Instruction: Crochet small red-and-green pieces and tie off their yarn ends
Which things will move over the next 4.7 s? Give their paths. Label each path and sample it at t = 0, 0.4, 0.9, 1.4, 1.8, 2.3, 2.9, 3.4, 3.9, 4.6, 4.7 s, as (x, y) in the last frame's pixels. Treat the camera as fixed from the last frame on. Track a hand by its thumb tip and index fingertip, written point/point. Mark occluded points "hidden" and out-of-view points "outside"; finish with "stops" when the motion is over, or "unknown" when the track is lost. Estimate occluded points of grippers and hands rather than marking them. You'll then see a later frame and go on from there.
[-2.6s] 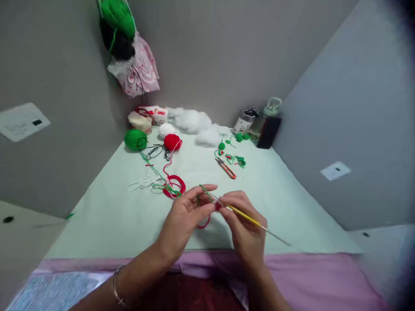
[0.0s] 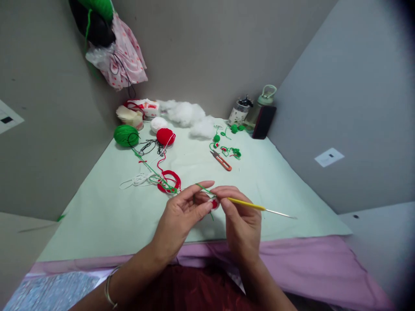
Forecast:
yellow-handled crochet hook: (246, 204) (228, 240) (242, 209) (244, 206) (241, 203) (238, 199) (242, 204) (242, 207) (241, 213) (245, 199) (246, 200)
small red, white and green crochet piece: (215, 203) (207, 210) (210, 210) (219, 206) (222, 208) (225, 208) (218, 206) (214, 210) (211, 206) (208, 204) (209, 204)
green working yarn strand: (202, 187) (201, 185) (201, 185) (204, 184) (203, 183) (198, 182) (196, 181) (193, 181) (192, 183) (192, 179) (193, 180)
left hand: (213, 202)/(213, 183) (213, 198)/(212, 179) (215, 199)/(212, 180) (212, 194)/(216, 182) (216, 208)/(217, 180) (208, 200)/(211, 182) (201, 194)/(205, 178) (211, 205)/(207, 174) (210, 203)/(203, 176) (208, 201)/(202, 171) (209, 201)/(203, 171)
right hand: (221, 199)/(216, 196) (213, 211)/(207, 202) (219, 201)/(214, 199) (221, 202)/(223, 199) (223, 201)/(225, 198) (226, 200)/(228, 199) (220, 201)/(226, 200) (215, 203)/(221, 203) (216, 204)/(214, 201) (228, 196)/(225, 194) (229, 197)/(225, 197)

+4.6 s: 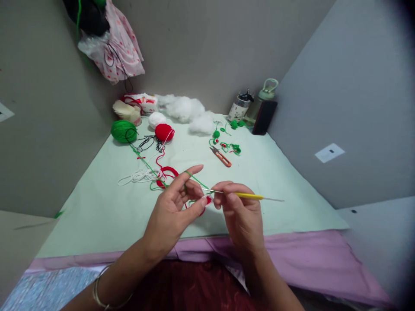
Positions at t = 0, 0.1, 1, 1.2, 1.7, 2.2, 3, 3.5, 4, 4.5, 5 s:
yellow-handled crochet hook: (245, 195) (247, 196) (261, 224) (259, 198) (261, 213) (257, 239) (251, 199) (253, 226) (258, 211) (254, 214) (254, 221)
small red, white and green crochet piece: (208, 200) (208, 200) (205, 200) (207, 204) (205, 202) (207, 201) (206, 212) (207, 201) (205, 205) (214, 206) (203, 204)
green working yarn strand: (192, 175) (192, 175) (192, 178) (194, 178) (192, 180) (191, 182) (200, 182) (193, 182) (196, 184) stops
left hand: (208, 197)/(202, 167) (209, 197)/(202, 166) (205, 197)/(203, 173) (208, 198)/(205, 172) (205, 197)/(204, 173) (210, 200)/(203, 177) (205, 200)/(218, 182) (206, 201)/(206, 173) (209, 199)/(207, 178) (213, 203)/(214, 181) (209, 197)/(211, 180)
right hand: (228, 192)/(225, 190) (230, 193)/(225, 193) (226, 210)/(216, 208) (239, 194)/(231, 196) (231, 206)/(222, 207) (218, 212)/(210, 207) (226, 201)/(218, 205) (222, 210)/(212, 204) (232, 205)/(222, 203) (223, 204)/(217, 200) (224, 206)/(216, 198)

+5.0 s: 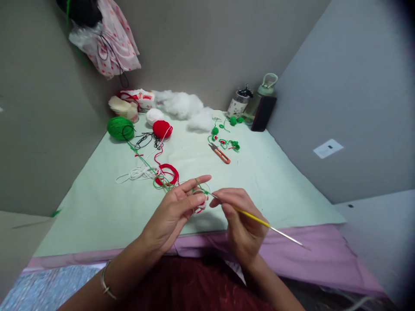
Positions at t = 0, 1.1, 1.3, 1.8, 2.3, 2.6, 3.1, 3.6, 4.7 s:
yellow-handled crochet hook: (253, 218) (248, 199) (244, 191) (261, 217) (264, 224) (262, 224) (255, 234) (246, 241) (227, 247)
left hand: (207, 194)/(210, 177) (209, 199)/(211, 182) (206, 198)/(210, 181) (206, 196)/(208, 183) (205, 194)/(206, 180) (204, 193)/(206, 180) (206, 194)/(208, 183) (198, 190)/(204, 183) (211, 202)/(209, 179)
right hand: (222, 203)/(214, 195) (227, 196)/(222, 196) (231, 189)/(224, 192) (228, 209)/(218, 207) (227, 211)/(217, 207) (226, 209)/(215, 208) (221, 212)/(212, 205) (214, 213)/(208, 203) (212, 212)/(203, 205)

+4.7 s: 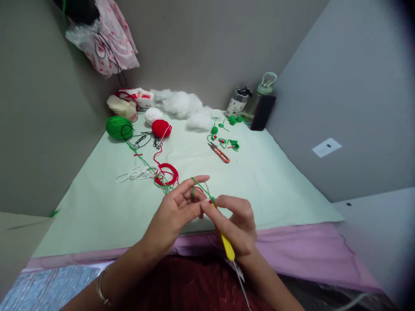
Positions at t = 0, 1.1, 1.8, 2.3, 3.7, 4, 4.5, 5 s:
yellow-handled crochet hook: (227, 245) (251, 193) (250, 193) (258, 219) (250, 196) (244, 198) (248, 191) (238, 248)
small red, white and green crochet piece: (209, 202) (197, 199) (204, 203) (202, 200) (199, 199) (207, 201) (204, 204) (203, 201)
left hand: (211, 201)/(209, 178) (200, 193)/(205, 182) (206, 199)/(208, 184) (206, 197)/(206, 179) (205, 196)/(206, 179) (205, 198)/(207, 180) (203, 199)/(206, 185) (208, 200)/(206, 179)
right hand: (211, 211)/(202, 204) (233, 191)/(225, 191) (232, 193)/(222, 196) (225, 207)/(212, 205) (229, 193)/(220, 194) (220, 195)/(213, 193) (232, 192)/(222, 195) (211, 213)/(202, 203)

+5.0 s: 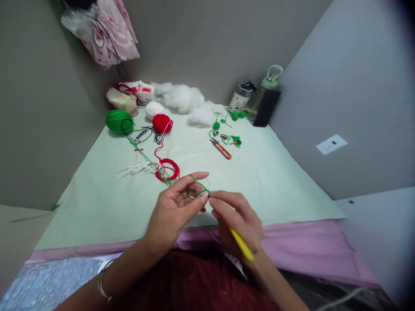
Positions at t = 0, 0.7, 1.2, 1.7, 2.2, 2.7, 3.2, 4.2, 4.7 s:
yellow-handled crochet hook: (241, 244) (229, 239) (225, 242) (228, 242) (223, 245) (222, 242) (261, 216) (248, 190) (244, 191)
left hand: (211, 195)/(208, 174) (195, 190)/(203, 176) (198, 187)/(201, 180) (197, 190)/(198, 175) (207, 198)/(208, 171) (208, 196)/(206, 169) (207, 197)/(208, 174) (203, 191)/(208, 178) (206, 195)/(204, 173)
right hand: (213, 209)/(205, 199) (212, 211)/(204, 203) (210, 212)/(199, 206) (213, 211)/(203, 203) (211, 211)/(200, 209) (212, 209)/(200, 208) (225, 206)/(215, 201) (231, 188)/(223, 190) (222, 190)/(214, 187)

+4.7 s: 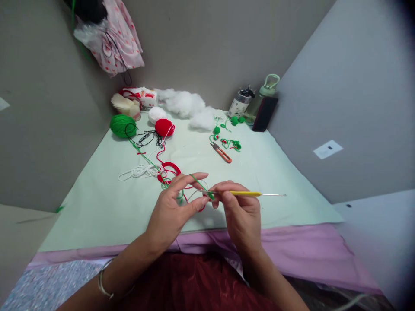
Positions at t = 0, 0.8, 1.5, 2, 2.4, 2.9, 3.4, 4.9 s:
yellow-handled crochet hook: (245, 194) (249, 197) (259, 201) (259, 209) (258, 209) (252, 209) (234, 212) (194, 174)
small red, white and green crochet piece: (210, 197) (206, 201) (203, 200) (203, 200) (203, 200) (208, 204) (207, 200) (195, 160)
green working yarn strand: (195, 179) (197, 184) (195, 185) (194, 185) (195, 185) (197, 183) (192, 177) (189, 144)
left hand: (208, 197)/(206, 176) (209, 194)/(209, 184) (207, 192)/(204, 189) (206, 193)/(205, 190) (206, 193)/(204, 191) (211, 196)/(209, 184) (209, 191)/(204, 171) (203, 150)/(199, 150)
right hand: (223, 192)/(216, 189) (226, 190)/(219, 188) (237, 194)/(230, 192) (232, 200)/(224, 198) (229, 201)/(223, 198) (225, 201)/(218, 199) (212, 200)/(211, 196) (201, 160)/(200, 160)

